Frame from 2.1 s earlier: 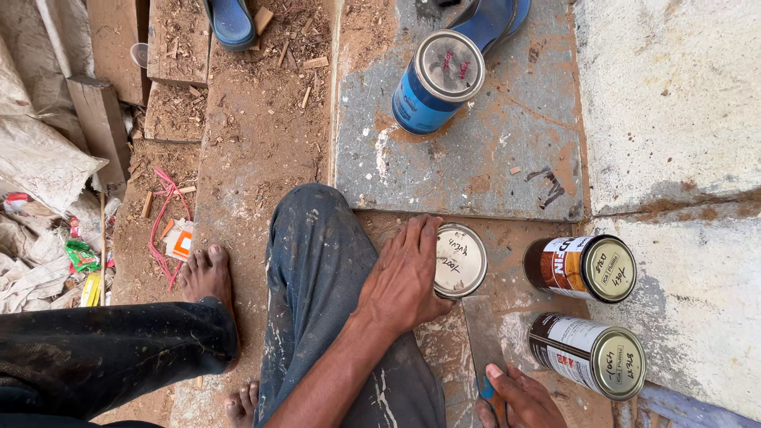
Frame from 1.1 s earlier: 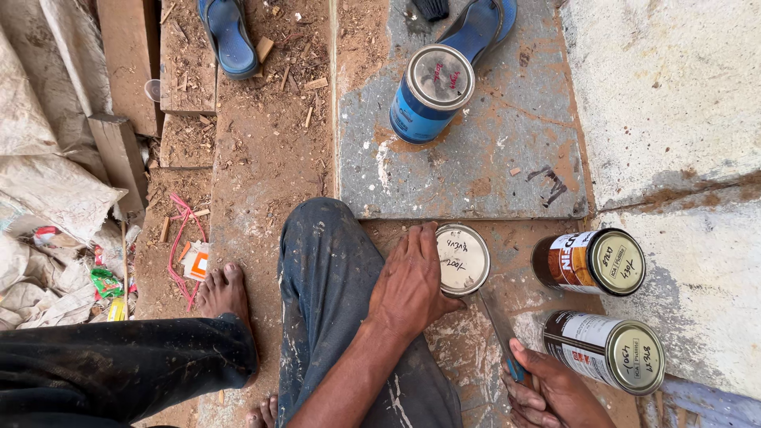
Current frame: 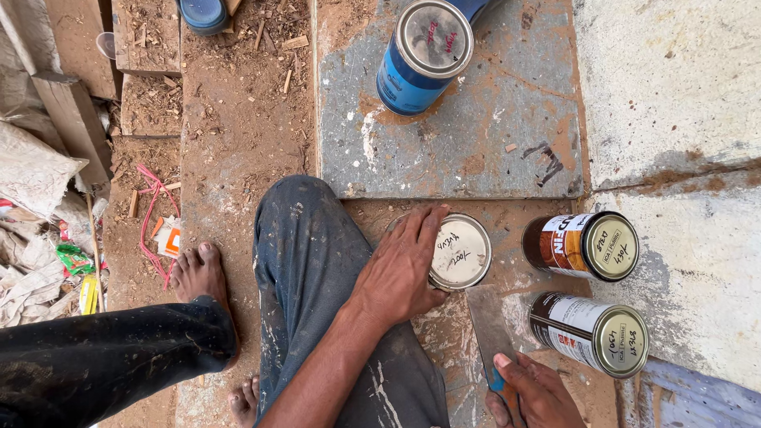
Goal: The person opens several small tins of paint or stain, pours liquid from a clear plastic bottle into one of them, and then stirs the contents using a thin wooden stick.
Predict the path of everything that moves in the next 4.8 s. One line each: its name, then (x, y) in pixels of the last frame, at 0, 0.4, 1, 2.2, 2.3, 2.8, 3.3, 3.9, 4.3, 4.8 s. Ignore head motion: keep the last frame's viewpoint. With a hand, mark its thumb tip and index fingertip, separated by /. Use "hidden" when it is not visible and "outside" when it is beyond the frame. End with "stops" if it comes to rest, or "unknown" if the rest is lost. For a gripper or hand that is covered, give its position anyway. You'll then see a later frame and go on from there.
stained blue paint tin: (441, 252) (436, 248) (438, 248) (444, 256) (444, 256) (439, 261) (491, 260) (510, 266) (512, 267) (503, 245)
tin lid with black writing: (457, 251) (450, 246) (454, 244) (402, 197) (393, 189) (384, 180) (382, 172) (463, 80) stops
clean blue paint tin: (422, 61) (422, 61) (422, 61) (422, 61) (422, 61) (422, 61) (422, 61) (453, 57) (446, 60) (436, 37)
tin lid with red writing: (434, 38) (434, 38) (434, 38) (434, 38) (434, 38) (434, 38) (434, 38) (468, 49) (460, 53) (443, 26)
putty knife with blue and wood handle: (495, 366) (498, 365) (487, 363) (461, 353) (459, 350) (468, 354) (478, 359) stops
left hand: (442, 299)/(441, 202) (439, 297)/(433, 205) (449, 299)/(430, 200) (359, 157)/(408, 168) (346, 157)/(400, 163) (373, 142)/(357, 152) (406, 161)/(364, 139) (470, 108)/(427, 4) (453, 105)/(413, 5) (463, 92)/outside
right hand: (504, 378)/(499, 361) (505, 388)/(495, 353) (497, 345)/(483, 370) (460, 358)/(466, 340) (453, 362)/(460, 341) (405, 282)/(467, 255) (457, 284)/(507, 257) (464, 299)/(509, 276) (458, 299)/(499, 278) (473, 287)/(508, 263)

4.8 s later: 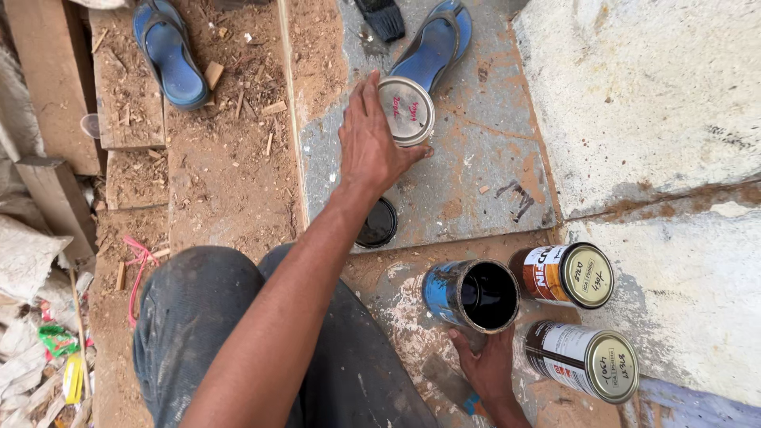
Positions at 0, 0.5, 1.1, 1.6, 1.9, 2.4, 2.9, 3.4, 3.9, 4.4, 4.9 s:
stained blue paint tin: (471, 295) (471, 300) (505, 318) (519, 326) (521, 312) (518, 300) stops
clean blue paint tin: (398, 117) (384, 125) (415, 282) (410, 175) (442, 227) (439, 307) (437, 306) (434, 275) (386, 292) (419, 326) (423, 327)
tin lid with red writing: (403, 111) (387, 115) (435, 250) (425, 163) (458, 225) (452, 313) (449, 311) hidden hidden hidden (434, 329)
putty knife with blue and wood handle: (464, 396) (464, 396) (464, 396) (464, 396) (464, 396) (464, 396) (468, 409) (472, 393) (469, 423) (471, 408) (479, 415)
left hand: (425, 158)/(369, 74) (407, 166)/(368, 70) (432, 289)/(396, 197) (423, 203)/(378, 120) (441, 270)/(423, 178) (435, 347)/(437, 264) (432, 351)/(443, 256) (395, 237)/(397, 198) (280, 258)/(352, 212) (365, 288)/(394, 250) (431, 376)/(456, 295)
right hand: (452, 333)/(483, 307) (437, 322)/(466, 313) (425, 359)/(469, 338) (422, 362)/(468, 340) (449, 327)/(486, 326) (483, 365)/(497, 370) outside/(474, 424) (471, 412)/(481, 411) (467, 411)/(475, 407) (471, 409)/(477, 411) (478, 418)/(474, 427)

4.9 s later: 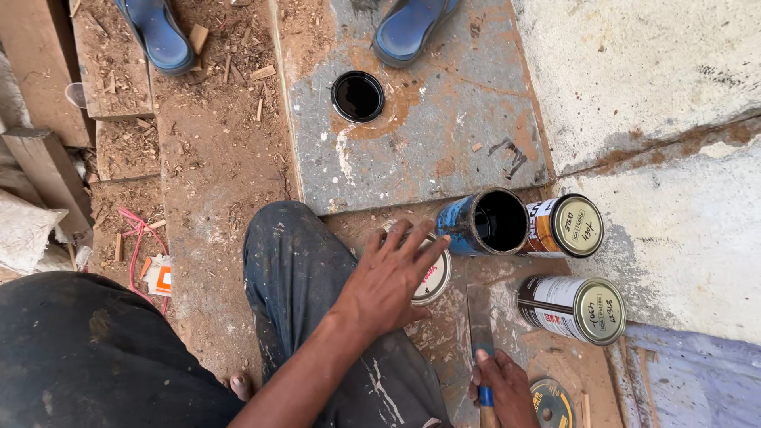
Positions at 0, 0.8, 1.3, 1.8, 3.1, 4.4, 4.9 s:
putty knife with blue and wood handle: (483, 352) (488, 366) (509, 365) (517, 364) (502, 360) (483, 369) (488, 373)
left hand: (426, 316)/(445, 236) (423, 309)/(413, 225) (427, 321)/(423, 228) (428, 317)/(425, 234) (405, 321)/(430, 229) (418, 319)/(395, 230) (424, 317)/(397, 230)
right hand: (480, 354)/(478, 364) (487, 357)/(488, 370) (500, 341)/(513, 332) (493, 343)/(492, 350) (488, 335)/(488, 355) (462, 334)/(464, 352) (466, 334)/(469, 357)

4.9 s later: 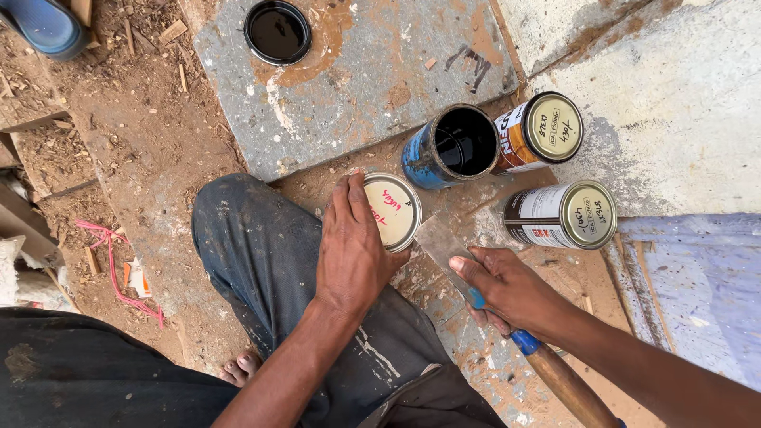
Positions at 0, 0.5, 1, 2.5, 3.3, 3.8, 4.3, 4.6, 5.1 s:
putty knife with blue and wood handle: (478, 297) (477, 298) (473, 308) (457, 312) (472, 313) (450, 318) (447, 313) (457, 305) (449, 315)
left hand: (407, 255)/(355, 172) (405, 255)/(355, 173) (390, 259)/(364, 167) (383, 251)/(360, 162) (409, 256)/(356, 177) (385, 261)/(413, 183) (386, 251)/(399, 172) (401, 254)/(383, 167) (381, 251)/(379, 161)
right hand: (453, 262)/(461, 283) (453, 257)/(460, 287) (451, 269)/(457, 275) (434, 269)/(435, 290) (451, 266)/(449, 296) (432, 276)/(433, 301) (431, 263)/(428, 300) (437, 261)/(436, 273) (430, 266)/(429, 305)

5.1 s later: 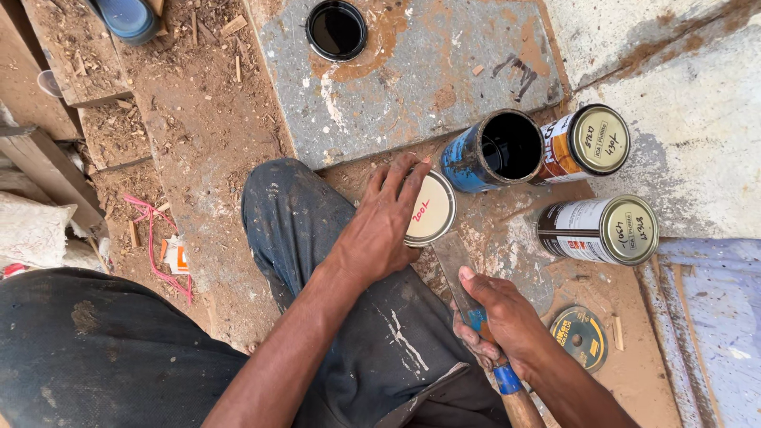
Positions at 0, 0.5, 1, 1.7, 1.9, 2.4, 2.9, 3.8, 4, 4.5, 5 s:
clean blue paint tin: (415, 207) (404, 203) (404, 196) (401, 195) (405, 197) (404, 190) (404, 186) (390, 180) stops
tin lid with red writing: (421, 206) (409, 202) (409, 195) (406, 194) (410, 196) (409, 189) (408, 185) (390, 136) (366, 123) (332, 118) (355, 112)
putty knife with blue and wood handle: (477, 317) (478, 301) (462, 307) (472, 298) (468, 305) (461, 307) (483, 297) (486, 331) (487, 330) (488, 335) hidden
left hand: (414, 249)/(422, 160) (422, 244)/(394, 151) (408, 242)/(415, 147) (424, 238)/(391, 145) (407, 251)/(401, 145) (410, 235)/(399, 142) (419, 241)/(390, 140) (369, 119)/(390, 126) (322, 101)/(366, 117) (293, 90)/(320, 100) (304, 89)/(275, 90)
right hand: (462, 267)/(457, 306) (464, 254)/(452, 274) (449, 261)/(445, 297) (460, 253)/(452, 269) (454, 259)/(447, 279) (451, 256)/(444, 298) (475, 255)/(465, 281) (478, 303)/(488, 308) (477, 303)/(488, 306) (483, 313)/(495, 315) (489, 229)/(493, 198)

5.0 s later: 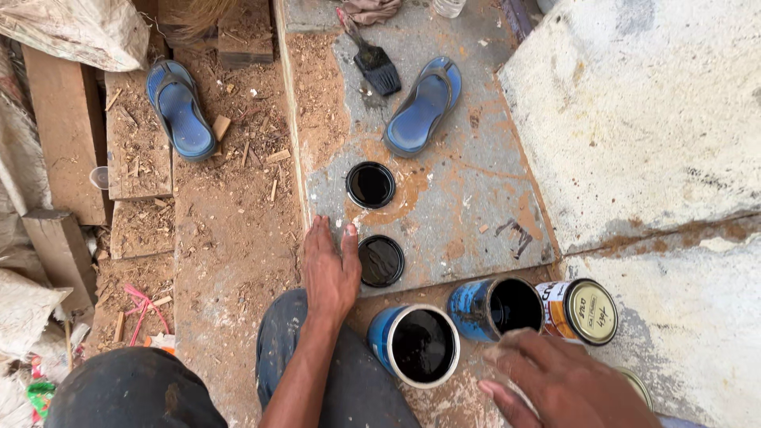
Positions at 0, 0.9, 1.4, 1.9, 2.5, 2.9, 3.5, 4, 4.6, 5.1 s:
clear plastic bottle: (448, 6) outside outside (606, 35) outside (149, 424) (294, 342) (285, 333) (274, 319) (221, 303)
blue flip-flop: (423, 106) (423, 106) (423, 106) (423, 106) (423, 106) (423, 106) (423, 106) outside (468, 36) (468, 36)
left hand: (350, 227)/(321, 217) (379, 202)/(356, 187) (371, 213)/(359, 199) (402, 242)/(357, 208) (219, 377)/(175, 357) (199, 381)/(158, 335) (299, 339)/(293, 314) (305, 293)/(296, 274) (281, 352)/(267, 292) (246, 331)/(215, 270)
right hand: (494, 395)/(499, 363) outside outside (614, 17)/(632, 3) (395, 329)/(380, 289) outside/(151, 404) (397, 178)/(408, 188) (494, 15)/outside (508, 286)/(513, 259) (564, 341)/(574, 311)

